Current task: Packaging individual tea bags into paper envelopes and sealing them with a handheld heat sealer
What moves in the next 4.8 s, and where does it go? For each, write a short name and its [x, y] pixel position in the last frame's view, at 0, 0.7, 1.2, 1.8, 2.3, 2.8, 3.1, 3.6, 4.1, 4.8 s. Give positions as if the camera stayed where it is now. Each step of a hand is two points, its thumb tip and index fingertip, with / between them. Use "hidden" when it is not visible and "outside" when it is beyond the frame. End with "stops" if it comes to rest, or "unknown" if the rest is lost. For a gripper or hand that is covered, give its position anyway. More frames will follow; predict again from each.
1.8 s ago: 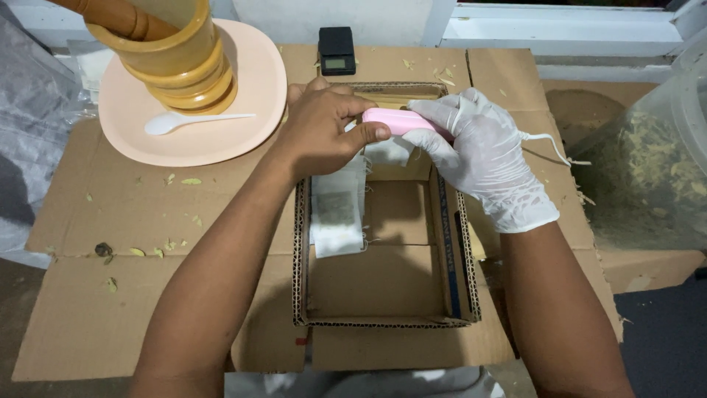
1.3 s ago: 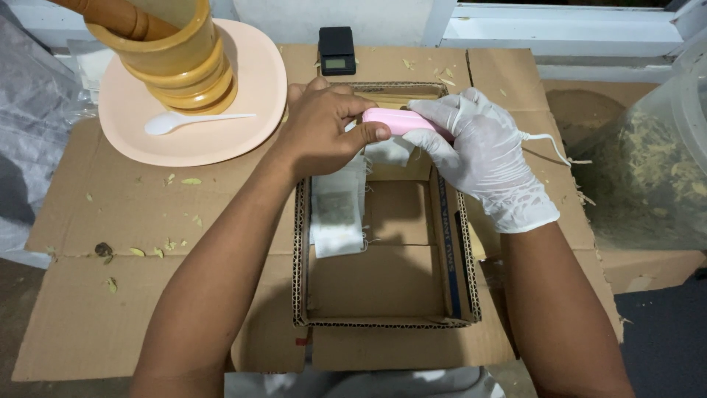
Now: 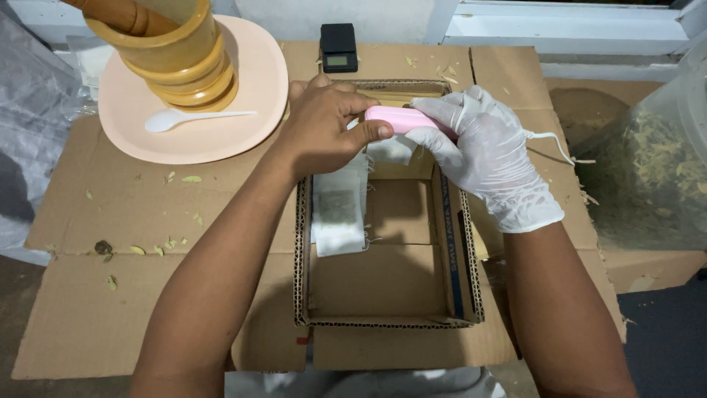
pink handheld heat sealer: [413, 119] [413, 122] [414, 125] [422, 124] [479, 99] [591, 129] [569, 148] [599, 147] [548, 181] [548, 181]
tan paper envelope: hidden hidden hidden hidden hidden [490, 220] [490, 220] [479, 214] [478, 192] [516, 128]
left hand: [398, 126]/[372, 135] [395, 129]/[372, 136] [396, 146]/[383, 123] [395, 145]/[382, 109] [440, 140]/[434, 61] [515, 163]/[518, 140] [483, 203]/[476, 164] [471, 186]/[470, 170] [478, 135]/[473, 140] [484, 91]/[471, 91]
right hand: [411, 130]/[408, 104] [409, 139]/[411, 108] [413, 138]/[419, 113] [413, 144]/[421, 102] [447, 133]/[460, 92] [532, 147]/[572, 163] [511, 170]/[555, 171] [480, 203]/[498, 182] [476, 191]/[501, 168] [597, 130]/[571, 119]

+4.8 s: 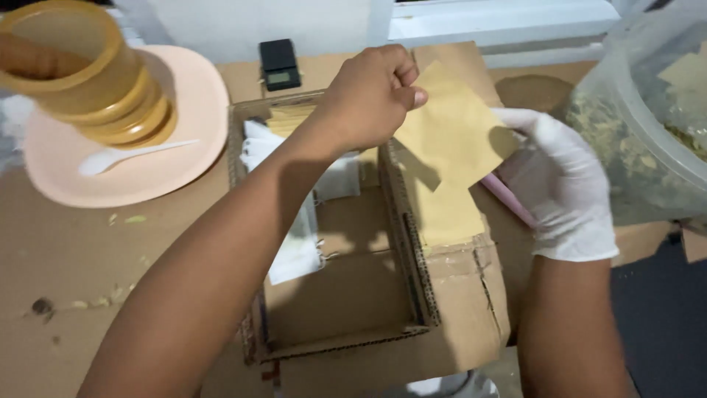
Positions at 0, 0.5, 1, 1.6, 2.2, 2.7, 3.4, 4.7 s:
tan paper envelope: [453, 127] [350, 133] [328, 133] [307, 122] [286, 95] [310, 149] [312, 138] [321, 144]
left hand: [420, 93]/[406, 94] [306, 157]/[298, 122] [330, 174]/[329, 85] [324, 138]/[291, 67] [281, 102]/[255, 83] [314, 163]/[304, 94] [330, 188]/[335, 89] [332, 171]/[319, 114]
right hand: [526, 122]/[502, 113] [382, 107]/[393, 53] [317, 115]/[324, 79] [333, 116]/[338, 73] [325, 122]/[330, 66] [321, 132]/[320, 75] [326, 126]/[335, 75] [312, 139]/[312, 77]

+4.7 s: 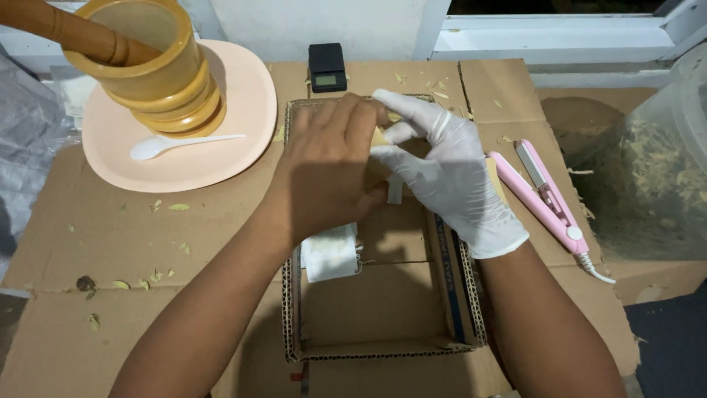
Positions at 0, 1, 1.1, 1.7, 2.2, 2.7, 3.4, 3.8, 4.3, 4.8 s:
tan paper envelope: [379, 155] [373, 135] [376, 132] [373, 140] [372, 139] [375, 137] [368, 129] [370, 134] [365, 131] [373, 136]
left hand: [382, 181]/[379, 125] [371, 180]/[355, 108] [375, 181]/[355, 99] [376, 179]/[366, 99] [374, 184]/[361, 97] [382, 182]/[365, 98] [383, 172]/[350, 103] [382, 176]/[358, 99] [365, 171]/[336, 105] [382, 176]/[367, 95]
right hand: [373, 149]/[380, 89] [382, 134]/[404, 65] [375, 145]/[405, 61] [379, 154]/[402, 55] [383, 146]/[395, 67] [384, 142]/[397, 66] [382, 139]/[394, 107] [366, 154]/[357, 143] [367, 154]/[349, 125] [367, 155]/[357, 156]

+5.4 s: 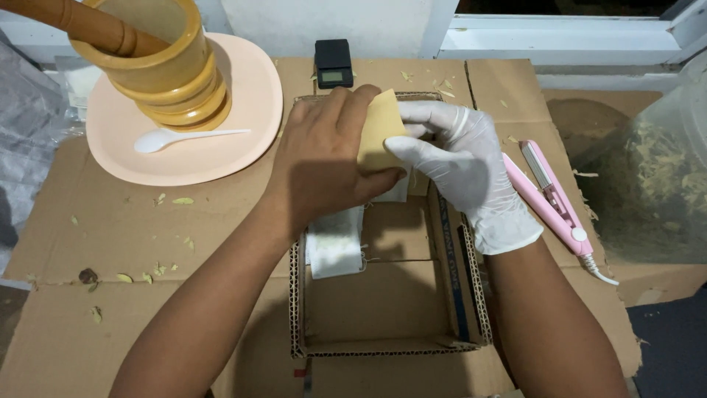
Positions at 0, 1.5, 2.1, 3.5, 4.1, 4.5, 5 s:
tan paper envelope: [380, 133] [382, 146] [376, 152] stops
white tea bag: [394, 190] [394, 190] [394, 190] [394, 190] [398, 181] [397, 163] [399, 121]
left hand: [401, 172]/[377, 98] [398, 185]/[360, 117] [386, 199]/[366, 121] [392, 201]/[368, 124] [388, 202]/[367, 124] [388, 202]/[368, 125] [392, 197]/[367, 117]
right hand: [393, 141]/[382, 111] [415, 113]/[395, 131] [410, 151]/[408, 151] [417, 151]/[420, 150] [408, 142]/[409, 134] [409, 145]/[414, 145] [442, 111]/[421, 83]

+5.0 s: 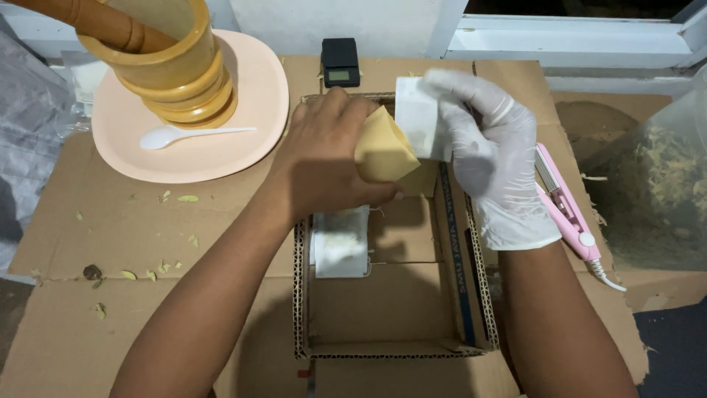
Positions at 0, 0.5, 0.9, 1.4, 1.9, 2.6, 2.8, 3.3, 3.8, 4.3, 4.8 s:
white tea bag: [422, 118] [448, 96] [433, 97] [417, 96] [399, 107] [392, 120] [385, 121] hidden hidden hidden hidden
left hand: [398, 196]/[374, 116] [393, 191]/[368, 117] [395, 191]/[369, 110] [395, 191]/[369, 112] [396, 184]/[361, 108] [397, 185]/[361, 110] [398, 182]/[363, 110] [397, 185]/[362, 108] [396, 185]/[361, 107] [399, 177]/[360, 100] [403, 176]/[357, 98]
right hand: [451, 111]/[430, 82] [462, 105]/[466, 76] [446, 105]/[455, 80] [417, 114]/[438, 92] [415, 117]/[423, 95] [424, 119]/[415, 86] [420, 122]/[410, 91] [406, 140]/[402, 95] [403, 143]/[408, 85] [391, 146]/[403, 86] [418, 135]/[414, 78]

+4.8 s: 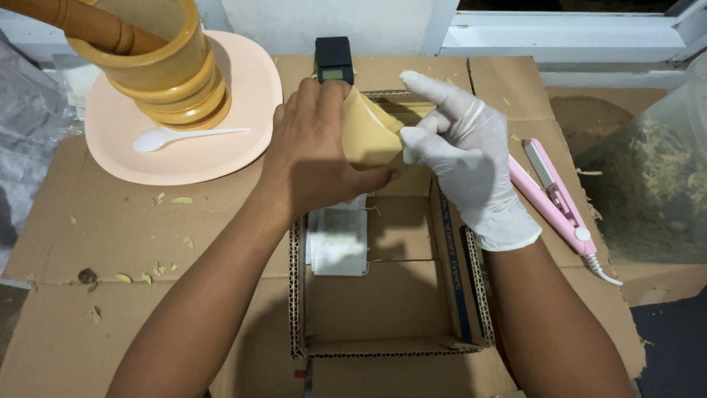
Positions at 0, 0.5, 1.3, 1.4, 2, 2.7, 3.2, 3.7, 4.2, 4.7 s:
tan paper envelope: [369, 135] [369, 133] [371, 141] [373, 144] [388, 166] [391, 156] [390, 146] [394, 155] stops
left hand: [396, 175]/[348, 97] [394, 175]/[350, 99] [392, 184]/[354, 111] [396, 184]/[363, 93] [383, 152]/[365, 139] [385, 153]/[375, 141] [385, 143]/[363, 117] [392, 151]/[381, 133] [389, 144]/[381, 124] [383, 135]/[365, 104]
right hand: [410, 134]/[405, 76] [412, 126]/[419, 65] [382, 149]/[391, 85] [395, 139]/[391, 87] [398, 138]/[403, 69] [398, 125]/[404, 84] [410, 114]/[409, 82] [409, 117]/[402, 101] [415, 111]/[407, 100] [414, 119]/[413, 80]

